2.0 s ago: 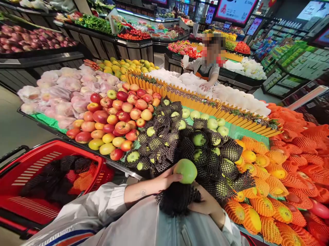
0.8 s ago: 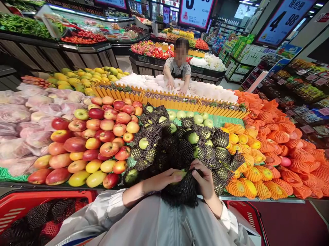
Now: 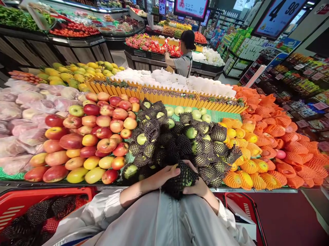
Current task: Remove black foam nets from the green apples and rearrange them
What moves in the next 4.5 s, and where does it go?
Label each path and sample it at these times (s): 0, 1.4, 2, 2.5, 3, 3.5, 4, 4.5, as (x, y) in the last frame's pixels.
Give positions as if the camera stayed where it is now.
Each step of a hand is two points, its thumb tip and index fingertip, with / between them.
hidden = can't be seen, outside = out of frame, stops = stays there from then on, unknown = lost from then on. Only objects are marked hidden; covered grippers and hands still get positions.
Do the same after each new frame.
green apple: (182, 178) (174, 143) (169, 102) (170, 105) stops
black foam net: (179, 180) (173, 143) (169, 102) (170, 105) stops
green apple: (169, 111) (169, 111) (169, 111) (175, 111) (173, 113) (164, 96) (135, 131) (160, 163)
black foam net: hidden hidden hidden hidden hidden (181, 166) (172, 172) (183, 167)
left hand: (181, 169)/(186, 173) (174, 152)/(173, 127) (167, 107)/(170, 95) (172, 114)/(176, 109) (170, 117)/(175, 114) (165, 102)/(160, 89) (123, 126)/(144, 126) (154, 166)/(168, 150)
right hand: (186, 193)/(181, 164) (204, 165)/(196, 145) (204, 161)/(201, 146) (200, 157)/(198, 144) (199, 160)/(200, 147) (194, 158)/(195, 152) (173, 178)/(173, 165) (184, 171)/(185, 160)

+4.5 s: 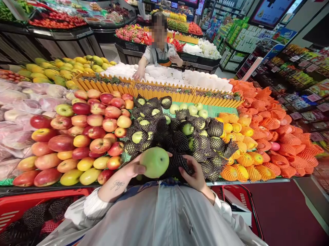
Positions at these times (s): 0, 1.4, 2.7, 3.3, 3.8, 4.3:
green apple: (155, 162) (170, 156) (175, 168) (178, 169) (175, 167) (177, 171)
black foam net: (180, 165) (178, 178) (186, 179) (191, 178) (181, 177) (177, 174)
left hand: (149, 166)/(164, 149) (169, 163)/(174, 151) (167, 162)/(179, 168) (178, 190)/(183, 163) (169, 170)/(185, 168) (173, 163)/(169, 173)
right hand: (181, 168)/(182, 157) (182, 178)/(184, 171) (187, 173)/(193, 172) (187, 162)/(193, 163) (191, 166)/(192, 162) (192, 166)/(174, 156)

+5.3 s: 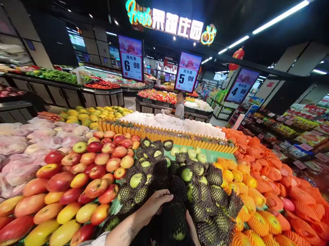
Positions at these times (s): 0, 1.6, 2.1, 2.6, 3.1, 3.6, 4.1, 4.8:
green apple: (175, 220) (177, 205) (176, 210) (163, 170) (173, 147) hidden hidden hidden
black foam net: (174, 220) (177, 204) (176, 210) (161, 169) (173, 147) hidden hidden hidden
green apple: (175, 151) (175, 151) (175, 151) (175, 151) (175, 151) (175, 151) (176, 150) (176, 139)
left hand: (176, 196)/(170, 201) (170, 221)/(177, 191) (172, 237)/(179, 191) (161, 175)/(160, 161) (170, 153)/(172, 144) (176, 155)/(175, 148) (174, 157)/(177, 148) (180, 137)/(177, 140)

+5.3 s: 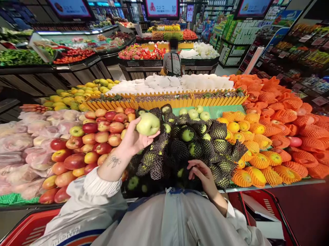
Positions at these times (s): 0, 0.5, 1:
green apple: (148, 124) (134, 163) (136, 177)
left hand: (141, 116)/(156, 121) (122, 159)/(142, 154) (120, 178)/(142, 158)
right hand: (193, 168)/(189, 163) (184, 171)/(182, 156) (185, 161)/(182, 152)

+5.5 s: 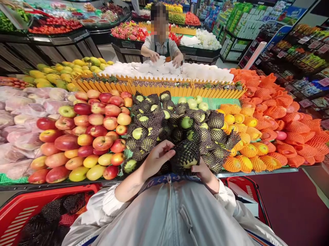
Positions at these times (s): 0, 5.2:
green apple: (182, 102) (145, 94)
left hand: (177, 150)/(172, 152) (130, 90)/(135, 90)
right hand: (189, 169)/(184, 147) (210, 169)/(198, 172)

